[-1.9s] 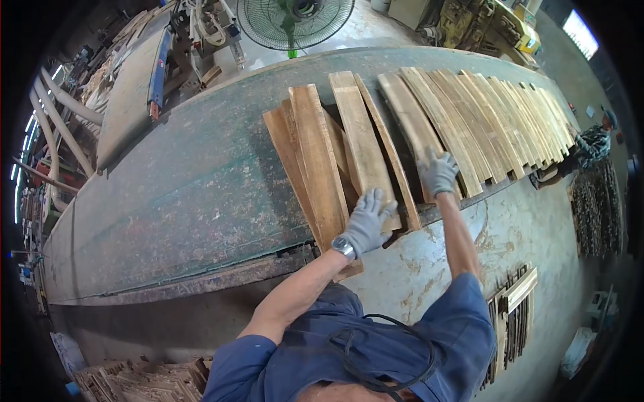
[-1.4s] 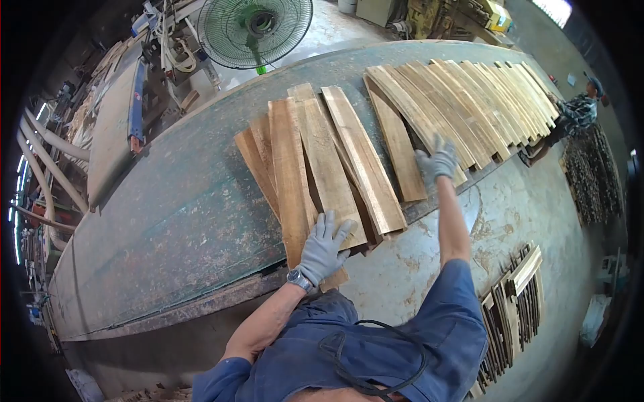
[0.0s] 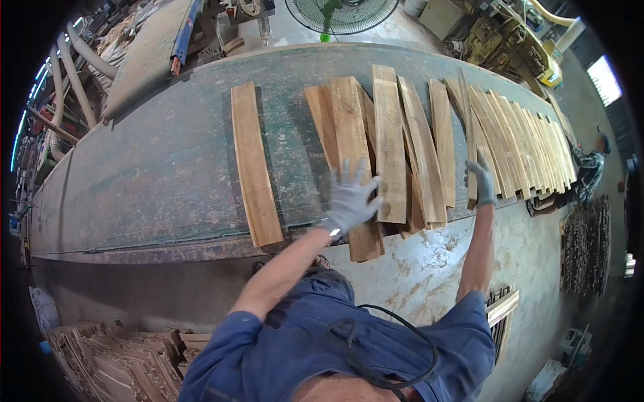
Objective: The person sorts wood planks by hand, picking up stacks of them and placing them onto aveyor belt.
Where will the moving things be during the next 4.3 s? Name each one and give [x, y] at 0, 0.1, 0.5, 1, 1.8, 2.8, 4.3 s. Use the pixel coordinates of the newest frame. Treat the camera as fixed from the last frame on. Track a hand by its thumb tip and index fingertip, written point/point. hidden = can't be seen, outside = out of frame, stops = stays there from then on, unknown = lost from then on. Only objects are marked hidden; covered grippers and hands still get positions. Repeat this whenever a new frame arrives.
tan wood plank: [352, 161] [353, 162] [350, 167] [227, 159] [229, 168] [233, 167] [351, 135]
pale wood plank: [470, 136] [465, 133] [413, 149] [316, 155] [398, 143] stops
orange-brown wood plank: [327, 136] [327, 136] [327, 136] [327, 136] [316, 142] [417, 132] [417, 132]
wide pale wood plank: [388, 143] [388, 143] [388, 143] [388, 143] [388, 143] [338, 155] [438, 135]
light streaked wood plank: [425, 149] [425, 149] [425, 149] [425, 149] [425, 149] [425, 149] [230, 148]
left hand: [374, 197]/[371, 176] [379, 188]/[373, 172] [368, 182]/[345, 153] [239, 162]/[221, 144] [245, 177]/[230, 163] [248, 177]/[233, 163] [200, 149]/[201, 144]
right hand: [469, 166]/[474, 153] [463, 177]/[470, 159] [386, 236]/[409, 203] [304, 234]/[326, 204] [315, 190]/[329, 162] [343, 200]/[355, 182] [230, 178]/[248, 160]

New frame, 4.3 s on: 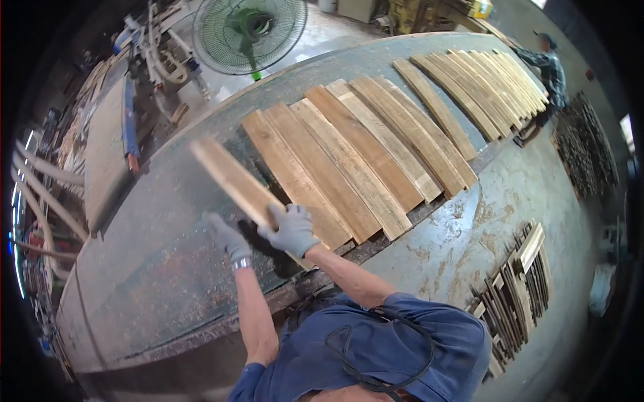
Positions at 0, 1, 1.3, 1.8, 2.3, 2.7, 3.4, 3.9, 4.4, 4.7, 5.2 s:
light streaked wood plank: [252, 197] [317, 147] [330, 151] [330, 151] [330, 151] [330, 151] hidden hidden hidden hidden hidden
long golden wood plank: hidden [337, 146] [300, 178] [308, 185] [321, 173] [334, 180] [334, 180] [334, 180] [334, 180] hidden hidden
left hand: [217, 211]/[214, 206] [336, 170]/[324, 156] [274, 204]/[267, 191] [225, 244]/[209, 233] [219, 247]/[205, 239] [223, 246]/[210, 237] [244, 241]/[238, 225] [272, 302]/[271, 282] [336, 348]/[336, 340] [365, 367]/[361, 360] [372, 378]/[370, 363]
right hand: [265, 228]/[274, 203] [355, 167]/[357, 154] [311, 220]/[323, 198] [287, 191]/[290, 169] [302, 181]/[308, 161] [294, 260]/[300, 242] [250, 392]/[250, 392] [256, 401]/[256, 400] [271, 401]/[268, 396] outside/[303, 401] [330, 396]/[334, 388]

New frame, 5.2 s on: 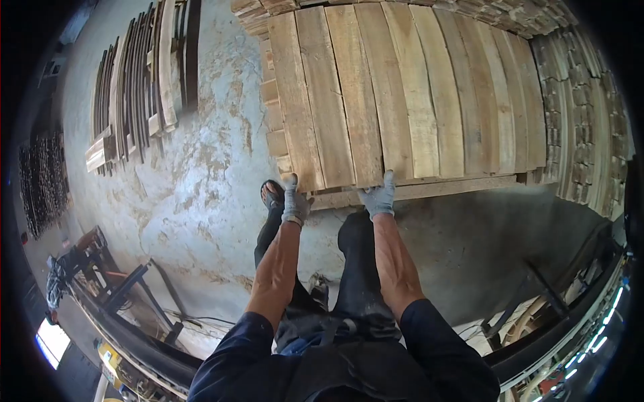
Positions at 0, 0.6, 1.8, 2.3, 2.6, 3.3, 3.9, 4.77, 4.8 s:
stack of wood planks: [327, 95] [315, 101] [304, 97] [299, 99] [300, 100] [298, 118] [286, 180] [192, 392] outside
left hand: [292, 174]/[291, 178] [284, 177]/[283, 172] [253, 105]/[267, 111] [243, 105]/[256, 109] [243, 99]/[255, 104] [243, 126]/[262, 124] [229, 212]/[243, 205] outside outside
right hand: [390, 172]/[377, 166] [366, 183]/[358, 181] [317, 146]/[355, 141] [325, 144]/[351, 145] [328, 119]/[353, 119] [329, 138]/[339, 133] [330, 212]/[338, 193] [184, 399]/[177, 378] outside/[183, 390]

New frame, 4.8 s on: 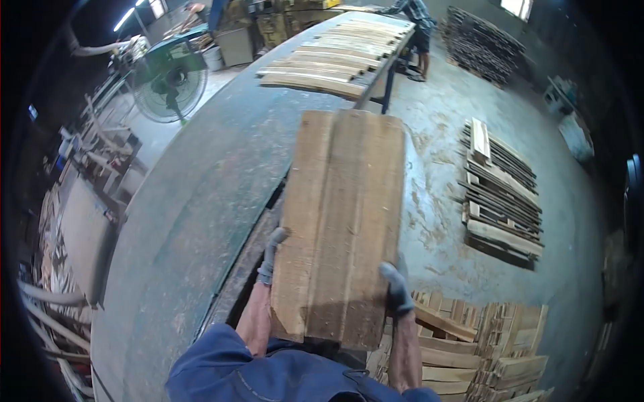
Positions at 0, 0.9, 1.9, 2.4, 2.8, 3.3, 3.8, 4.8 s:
stack of wood planks: [339, 226] [229, 191] [221, 184] [222, 184] hidden hidden hidden hidden
narrow golden wood plank: hidden hidden [262, 106] [280, 93] [285, 84] stops
smooth orange wood plank: hidden hidden hidden hidden hidden [253, 201] [237, 205] [242, 197]
left hand: [281, 229]/[299, 227] [214, 193]/[190, 193] [230, 179]/[222, 170] [204, 212]/[195, 202] [236, 159]/[213, 153] [235, 173]/[230, 164] [219, 183]/[210, 175] [222, 177]/[215, 170]
right hand: [382, 265]/[383, 252] [251, 171]/[252, 143] [267, 124]/[272, 104] [284, 104]/[291, 93] [240, 158]/[243, 143] [253, 168]/[252, 135] [264, 138]/[264, 117] [278, 122]/[278, 101]

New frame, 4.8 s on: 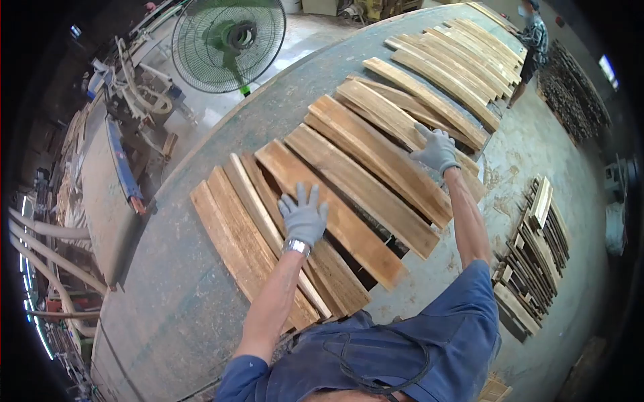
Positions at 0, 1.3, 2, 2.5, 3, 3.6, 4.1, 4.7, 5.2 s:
reddish tan wood plank: [226, 251] [226, 251] [226, 251] [204, 275] [235, 269] [281, 218] [262, 245] [248, 233] [284, 230]
smooth orange wood plank: [332, 213] [365, 176] [365, 176] [365, 176] [365, 176] [365, 176] [365, 176] [365, 176] hidden
yellowish wood plank: [267, 221] [330, 224] [340, 186] [349, 184] [349, 184] hidden hidden hidden hidden
left hand: [325, 203]/[314, 184] [286, 270]/[279, 251] [233, 288]/[219, 275] [202, 282]/[188, 275] [238, 275]/[222, 266] [247, 233]/[247, 221] [254, 247]/[234, 238] [254, 236]/[234, 231] [291, 214]/[268, 211]
right hand: [413, 158]/[419, 126] [294, 309]/[314, 277] [298, 255]/[305, 230] [378, 220]/[392, 198] [414, 156]/[421, 129] [303, 261]/[309, 232] [281, 264]/[282, 244] [467, 91]/[473, 81] [473, 88]/[473, 88]

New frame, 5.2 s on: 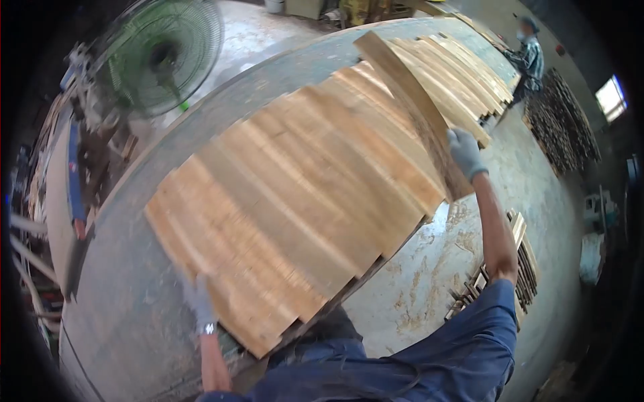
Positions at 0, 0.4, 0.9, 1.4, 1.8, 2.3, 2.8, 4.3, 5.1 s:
reddish tan wood plank: [199, 284] [244, 234] [244, 234] [244, 234] [276, 178] [345, 123] [308, 145] hidden hidden
dark-grained wood plank: [423, 116] [202, 320] [184, 310] [188, 267] [241, 197] [329, 131] [302, 155] hidden hidden
left hand: [200, 276]/[179, 268] [195, 271]/[188, 252] [177, 308]/[159, 292] [158, 310]/[144, 301] [158, 309]/[145, 301] [156, 306]/[146, 299] [165, 309]/[151, 298] [332, 401]/[338, 391] [347, 379]/[348, 372]
right hand: [447, 132]/[447, 131] [251, 340]/[266, 294] [198, 316]/[189, 292] [200, 271]/[199, 249] [253, 204]/[257, 182] [335, 140]/[341, 122] [327, 380]/[341, 378] outside outside

